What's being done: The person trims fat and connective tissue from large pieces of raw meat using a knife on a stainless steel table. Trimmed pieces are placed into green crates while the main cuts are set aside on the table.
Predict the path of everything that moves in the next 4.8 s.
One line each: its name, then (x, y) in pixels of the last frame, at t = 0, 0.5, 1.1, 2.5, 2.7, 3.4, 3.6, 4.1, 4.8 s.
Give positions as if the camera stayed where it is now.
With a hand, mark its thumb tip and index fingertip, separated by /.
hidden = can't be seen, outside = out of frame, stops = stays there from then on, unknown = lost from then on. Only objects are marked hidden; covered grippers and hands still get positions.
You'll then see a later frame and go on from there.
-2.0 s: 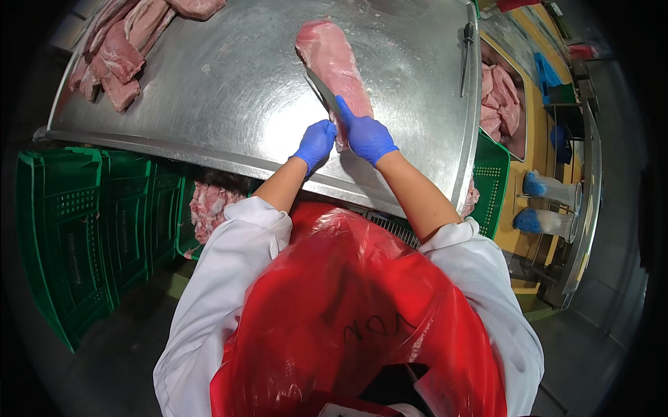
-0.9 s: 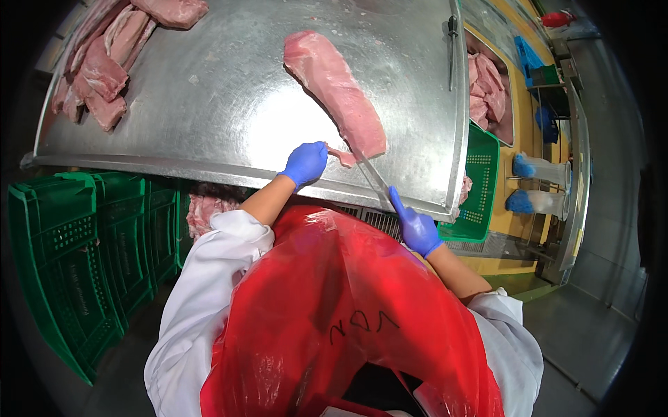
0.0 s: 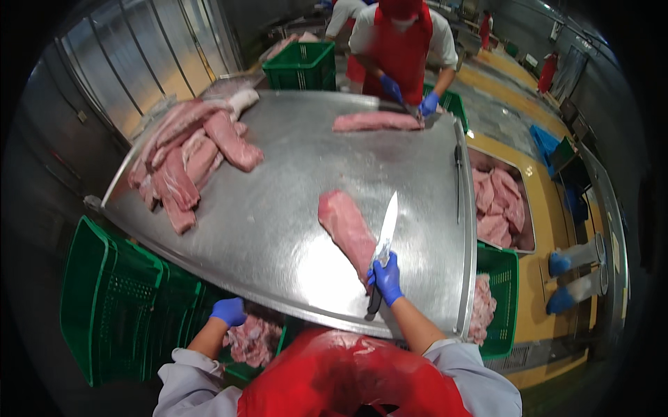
large knife with black handle: (384, 245) (378, 252) (383, 248) (355, 297) (392, 316) (438, 310) (411, 285) (397, 274) (389, 267)
pink pork loin: (349, 234) (351, 236) (345, 252) (366, 239) (366, 239) (367, 242) (379, 253) (380, 255) (368, 256)
short pork loin chunk: hidden hidden hidden (297, 237) (277, 240) hidden hidden hidden hidden
left hand: (246, 315)/(243, 307) (330, 221)/(353, 206) (315, 263)/(319, 238) (297, 259)/(289, 227) (272, 247)/(278, 228) (368, 243)/(358, 224) (383, 248)/(363, 234) (385, 245)/(363, 236) (375, 247)/(353, 240)
right hand: (375, 264)/(383, 254) (372, 266)/(382, 259) (383, 269)/(390, 257) (365, 315)/(372, 311) (389, 337)/(395, 334) (430, 326)/(434, 317) (408, 298)/(421, 277) (399, 284)/(405, 264) (392, 286)/(398, 263)

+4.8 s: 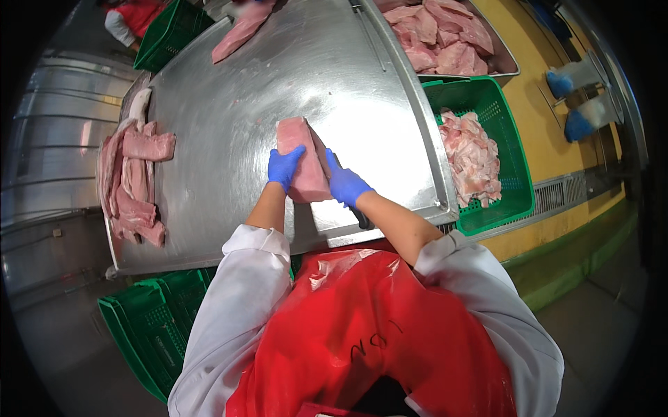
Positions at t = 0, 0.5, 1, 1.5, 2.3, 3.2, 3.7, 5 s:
large knife with black handle: (325, 162) (389, 192) (423, 184) (415, 159) (427, 168) (382, 218) (351, 186) (380, 158)
pink pork loin: (303, 160) (294, 160) (285, 158) (282, 150) hidden hidden hidden hidden
long pork loin with fat layer: (135, 210) (135, 210) (135, 210) (135, 210) (135, 210) (137, 202) (136, 202) (228, 162)
left hand: (303, 147)/(283, 150) (298, 144)/(292, 137) (320, 217)/(316, 216) (295, 177)/(271, 155) (308, 25)/(308, 16) (152, 202)/(151, 213) (149, 201)/(153, 199) (255, 195)/(232, 172)
right hand: (337, 181)/(334, 150) (402, 215)/(398, 181) (428, 211)/(436, 177) (423, 188)/(428, 154) (431, 207)/(441, 173) (379, 257)/(394, 224) (357, 217)/(365, 186) (386, 176)/(391, 155)

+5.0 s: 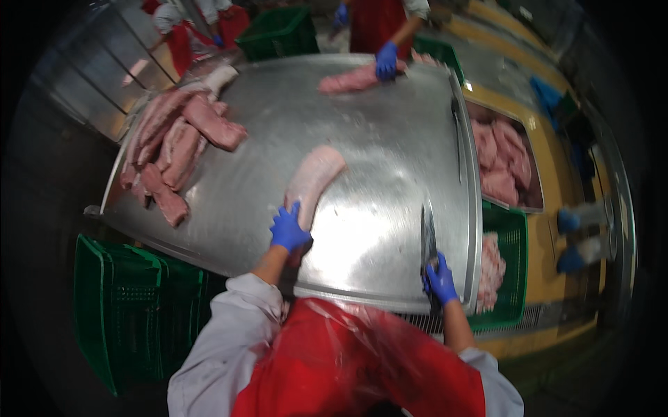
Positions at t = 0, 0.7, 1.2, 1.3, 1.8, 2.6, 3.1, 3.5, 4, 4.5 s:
large knife with black handle: (429, 250) (420, 241) (366, 186) (356, 168) (360, 149) (349, 181) (344, 193) (336, 253) (442, 290) (408, 243)
long pork loin with fat layer: (307, 193) (296, 209) (326, 203) (326, 202) (325, 202) (323, 202) (324, 195) (325, 192) (319, 200) (317, 200)
thick ragged meat strip: hidden hidden hidden hidden hidden hidden hidden hidden (359, 180) (340, 203)
left hand: (308, 233)/(296, 202) (295, 172)/(288, 163) (331, 178)/(331, 158) (333, 177)/(333, 158) (335, 180)/(336, 160) (336, 178)/(333, 156) (334, 162)/(329, 144) (340, 165)/(334, 145) (327, 183)/(330, 185) (315, 169)/(314, 168)
right hand: (428, 266)/(437, 251) (413, 255)/(419, 243) (362, 200)/(374, 178) (351, 180)/(365, 160) (354, 166)/(369, 145) (347, 190)/(355, 168) (341, 203)/(350, 183) (338, 267)/(343, 238) (433, 311)/(453, 285) (403, 266)/(420, 238)

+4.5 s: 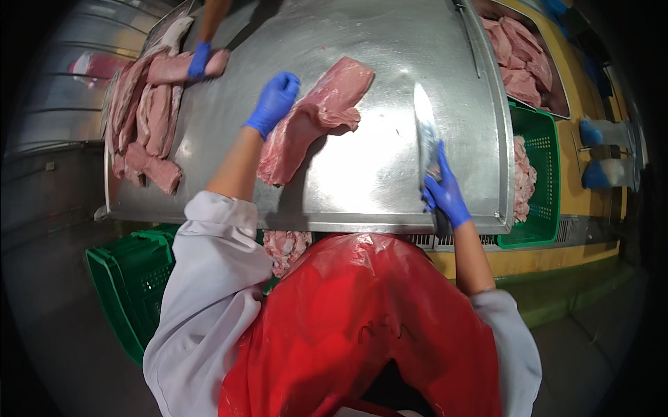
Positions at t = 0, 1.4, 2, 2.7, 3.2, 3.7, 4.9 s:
large knife with black handle: (428, 151) (296, 146) (271, 130) (283, 130) (265, 136) (277, 135) (263, 162)
thick ragged meat strip: (338, 117) (252, 107) (120, 170) hidden hidden hidden hidden
left hand: (298, 86)/(297, 85) (257, 87)/(265, 84) (84, 206)/(90, 175) (257, 158)/(257, 154) (207, 190)/(204, 186) (210, 255)/(207, 252) (286, 200)/(283, 193)
right hand: (427, 180)/(442, 144) (314, 159)/(296, 134) (293, 142)/(272, 119) (294, 149)/(289, 119) (292, 143)/(265, 128) (301, 112)/(276, 126) (288, 171)/(265, 151)

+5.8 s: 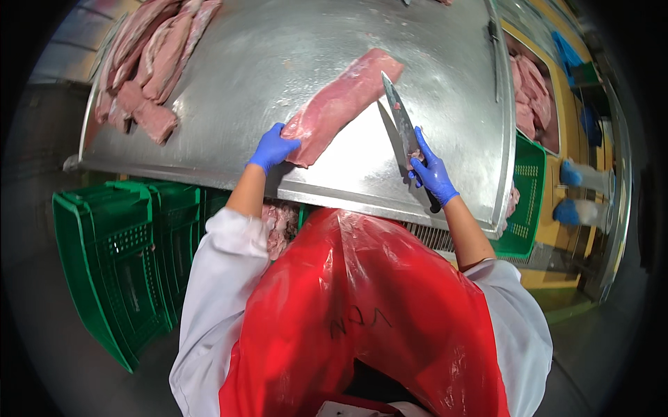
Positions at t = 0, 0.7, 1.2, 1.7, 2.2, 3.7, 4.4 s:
large knife with black handle: (405, 133) (459, 216) (473, 248) (460, 142) (434, 142) (417, 150) (405, 146)
long pork loin with fat layer: (340, 105) (346, 107) (396, 136) (381, 133) (373, 134) (347, 127) (347, 127)
left hand: (296, 140)/(286, 130) (334, 108)/(366, 110) (391, 120)/(385, 119) (366, 165)/(364, 118) (357, 167)/(355, 125) (394, 78)/(394, 81) (392, 64)/(394, 68)
right hand: (412, 161)/(418, 131) (450, 241)/(469, 220) (457, 265)/(479, 253) (453, 161)/(469, 140) (434, 158)/(440, 134) (424, 160)/(416, 129) (417, 158)/(401, 131)

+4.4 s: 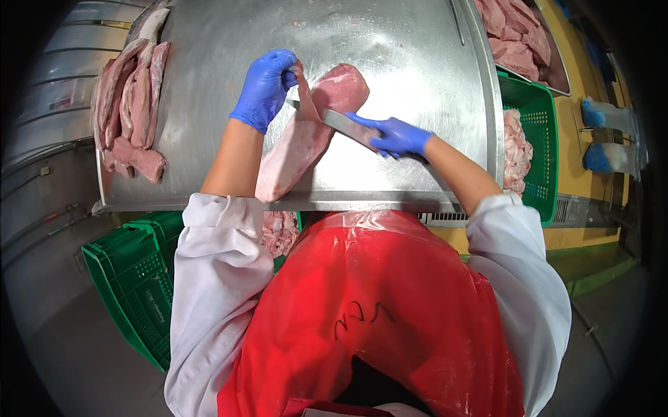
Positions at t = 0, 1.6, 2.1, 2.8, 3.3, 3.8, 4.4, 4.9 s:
large knife with black handle: (353, 129) (287, 143) (285, 179) (253, 186) (214, 146) (309, 162) (438, 152) (462, 128)
long flat strip of fat and membrane: (305, 94) (246, 119) (199, 151) (170, 168) (137, 190) outside (409, 101) (407, 116)
left hand: (291, 55)/(295, 58) (199, 51)/(198, 58) (119, 65)/(116, 77) unknown
right hand: (370, 138)/(345, 115) (299, 160)/(284, 134) (299, 189)/(279, 161) (256, 192)/(246, 156) (217, 163)/(207, 133) (345, 186)/(318, 148) (454, 187)/(451, 156) (470, 153)/(470, 127)

